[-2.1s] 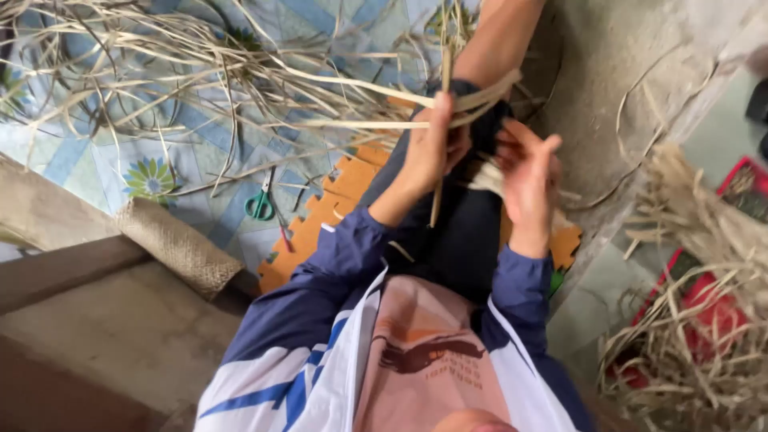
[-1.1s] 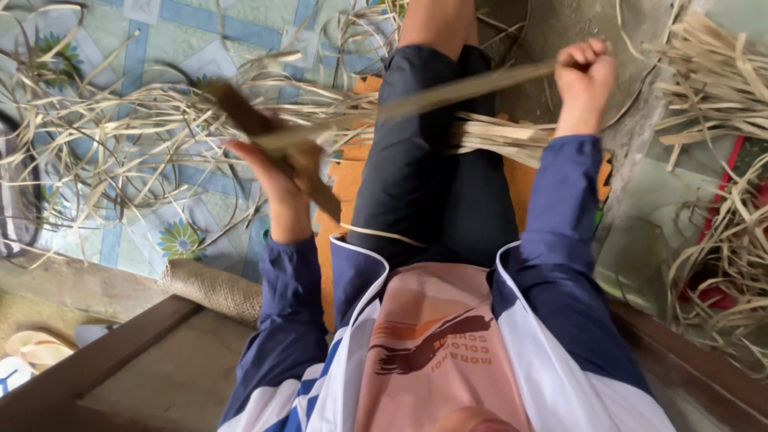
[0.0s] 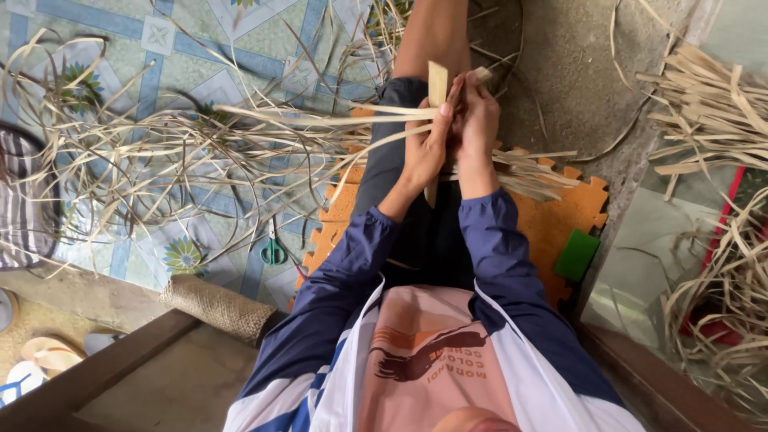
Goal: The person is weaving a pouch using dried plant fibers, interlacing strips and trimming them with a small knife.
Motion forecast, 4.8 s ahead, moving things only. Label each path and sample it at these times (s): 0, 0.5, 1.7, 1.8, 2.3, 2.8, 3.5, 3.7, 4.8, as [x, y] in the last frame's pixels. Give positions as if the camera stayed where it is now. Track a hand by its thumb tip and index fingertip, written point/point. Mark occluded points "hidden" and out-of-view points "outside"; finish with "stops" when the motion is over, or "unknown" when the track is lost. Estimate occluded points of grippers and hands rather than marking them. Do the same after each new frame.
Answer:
flat bamboo scraper stick: [434, 126] [378, 156] [437, 104] [434, 115] [206, 70] [426, 74] [451, 99] [460, 115] [415, 130]
small bunch of long dried fiber strips: [408, 116] [477, 108] [412, 84] [443, 92] [422, 24] [458, 102] [426, 89] [430, 103] [507, 92]
left hand: [448, 107]/[456, 99] [361, 117]/[394, 153] [439, 69]/[457, 73] [427, 73]/[454, 96] [136, 25]/[176, 22] [468, 117]/[422, 90] [470, 106]/[453, 113] [481, 115]/[473, 122] [431, 135]/[429, 137]
right hand: [474, 76]/[458, 80] [629, 55]/[612, 61] [481, 58]/[474, 65] [520, 54]/[515, 54] [652, 28]/[644, 38] [473, 81]/[473, 99] [507, 56]/[488, 106] [505, 57]/[487, 104] [620, 16]/[585, 57]

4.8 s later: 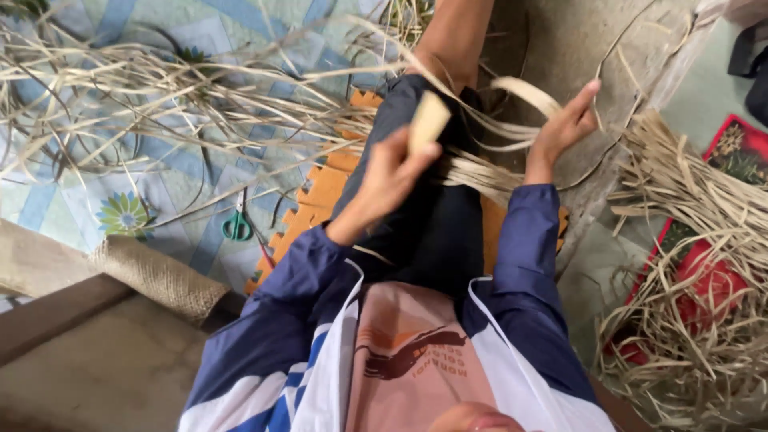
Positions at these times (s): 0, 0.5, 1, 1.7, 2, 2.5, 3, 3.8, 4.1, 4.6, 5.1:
flat bamboo scraper stick: [420, 142] [444, 130] [454, 184] [419, 131] [412, 124] [453, 122] [385, 136] [440, 123] [418, 134] [304, 84] [411, 167]
small bunch of long dried fiber strips: [492, 124] [480, 132] [485, 94] [475, 114] [471, 78] [414, 121] [459, 97] [424, 70] [404, 69] [458, 50] [446, 54]
left hand: [437, 151]/[430, 152] [464, 119]/[460, 144] [481, 167]/[468, 182] [429, 85]/[431, 130] [419, 92]/[423, 108] [473, 120]/[463, 127] [392, 82]/[396, 132] [463, 81]/[466, 105] [431, 86]/[430, 122] [297, 26]/[307, 70] [443, 136]/[435, 160]
right hand: [598, 85]/[563, 111] [564, 113]/[531, 136] [609, 100]/[614, 75] [625, 123]/[619, 101] [557, 113]/[554, 98] [505, 111]/[495, 103] [599, 88]/[592, 93] [495, 89]/[486, 92] [491, 90]/[477, 103] [610, 128]/[605, 117] [538, 72]/[525, 81]

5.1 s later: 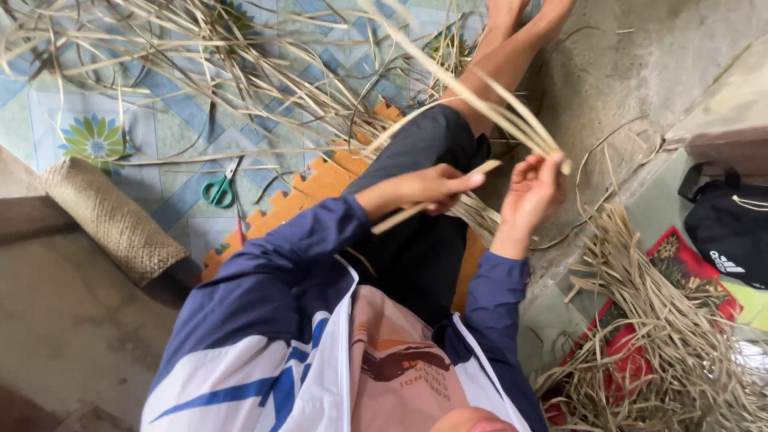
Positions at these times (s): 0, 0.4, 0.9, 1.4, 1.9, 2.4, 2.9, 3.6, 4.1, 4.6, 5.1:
flat bamboo scraper stick: [437, 197] [463, 181] [403, 145] [429, 142] [484, 148] [499, 173] [473, 211] [450, 218] [473, 194] [478, 168] [293, 21]
small bunch of long dried fiber strips: [494, 112] [466, 146] [498, 160] [494, 194] [470, 144] [482, 167] [478, 206] [547, 148] [508, 142] [516, 162] [541, 165]
left hand: [477, 179]/[459, 197] [484, 139]/[479, 173] [420, 87]/[410, 141] [460, 125]/[449, 148] [490, 166]/[466, 158] [513, 184]/[492, 186] [496, 201]/[488, 216] [482, 202]/[462, 221] [511, 179]/[481, 193] [516, 127]/[488, 160] outside
right hand: [566, 153]/[551, 156] [530, 166]/[520, 180] [627, 235]/[623, 237] [626, 277]/[660, 267] [512, 155]/[486, 167] [535, 166]/[496, 184] [571, 166]/[544, 194] [608, 148]/[581, 182] [558, 151]/[530, 173] [559, 168]/[543, 194] [567, 174]/[558, 200]

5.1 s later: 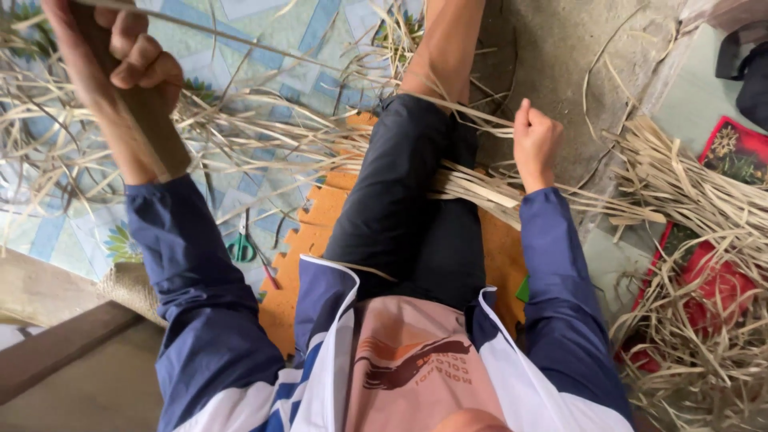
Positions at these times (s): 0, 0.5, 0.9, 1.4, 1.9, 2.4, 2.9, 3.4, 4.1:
flat bamboo scraper stick: [126, 84] [436, 162] [421, 166] [206, 89] [433, 183] [414, 148] [199, 108] [280, 92] [413, 151]
small bunch of long dried fiber strips: [462, 112] [439, 101] [448, 114] [515, 139] [475, 76] [470, 101] [498, 118] [482, 89] [417, 123]
left hand: [43, 5]/[97, 25] [454, 119]/[454, 152] [436, 105]/[436, 139] [181, 9]/[213, 52] [460, 152]/[450, 183] [420, 91]/[425, 132] [168, 33]/[207, 63] [250, 77]/[267, 64] [431, 134]/[428, 149]
right hand: [525, 104]/[527, 134] [491, 91]/[484, 129] [495, 105]/[485, 138] [596, 141]/[587, 171] [537, 69]/[517, 104] [539, 109]/[529, 133] [591, 119]/[580, 141] [525, 83]/[532, 122] [453, 135]/[447, 158]

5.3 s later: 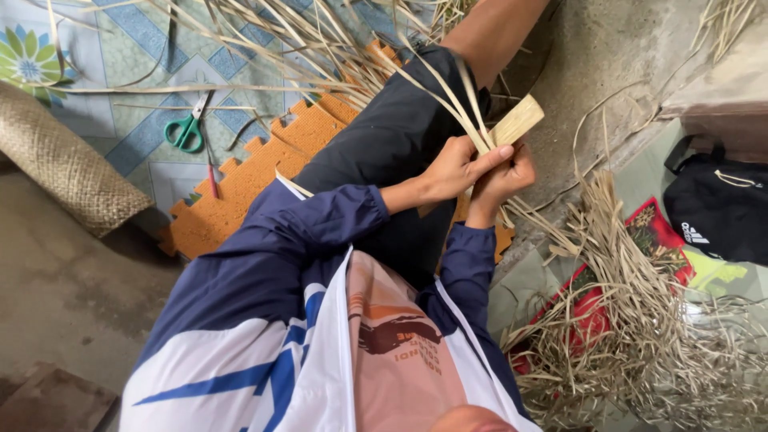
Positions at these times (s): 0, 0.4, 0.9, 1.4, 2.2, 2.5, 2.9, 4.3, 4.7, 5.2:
flat bamboo scraper stick: [490, 146] [460, 106] [476, 164] [476, 136] [447, 138] [440, 179] [475, 183] [499, 197] [503, 201] [502, 194]
small bunch of long dried fiber strips: [470, 124] [495, 114] [530, 94] [490, 106] [502, 159] [496, 134] [503, 153] [498, 177] [510, 182] [509, 174]
left hand: [512, 149]/[493, 160] [494, 80]/[457, 123] [507, 151]/[488, 169] [507, 140]/[489, 144] [477, 98]/[449, 138] [458, 155]/[450, 178] [499, 170]/[483, 188] [520, 205]/[499, 213] [522, 206]/[504, 216] [519, 202]/[502, 202]
right hand: [516, 132]/[492, 149] [552, 137]/[531, 160] [566, 120]/[536, 139] [499, 132]/[477, 144] [553, 183]/[531, 203] [518, 159]/[514, 167] [523, 176]/[510, 181] [520, 201]/[492, 217] [527, 205]/[504, 218] [518, 202]/[503, 207]

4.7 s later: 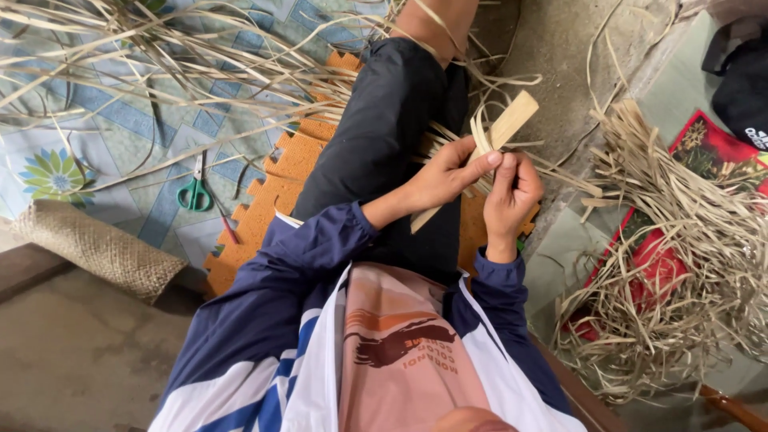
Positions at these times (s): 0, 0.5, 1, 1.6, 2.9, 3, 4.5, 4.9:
flat bamboo scraper stick: [478, 158] [475, 151] [474, 155] [462, 168] [450, 138] [452, 139] [309, 68] [427, 150]
small bunch of long dried fiber strips: [482, 134] [479, 126] [472, 134] [465, 138] [433, 93] [435, 94] [512, 75] [440, 101]
left hand: [497, 158]/[486, 173] [492, 154]/[481, 159] [494, 157]/[482, 168] [489, 146]/[469, 180] [467, 114]/[464, 146] [468, 120]/[463, 147] [294, 19]/[328, 54] [452, 135]/[442, 144]
right hand: [510, 152]/[493, 174] [500, 152]/[489, 163] [509, 151]/[489, 167] [514, 132]/[497, 160] [492, 97]/[474, 120] [494, 98]/[477, 122] [580, 123]/[564, 146] [472, 133]/[473, 139]

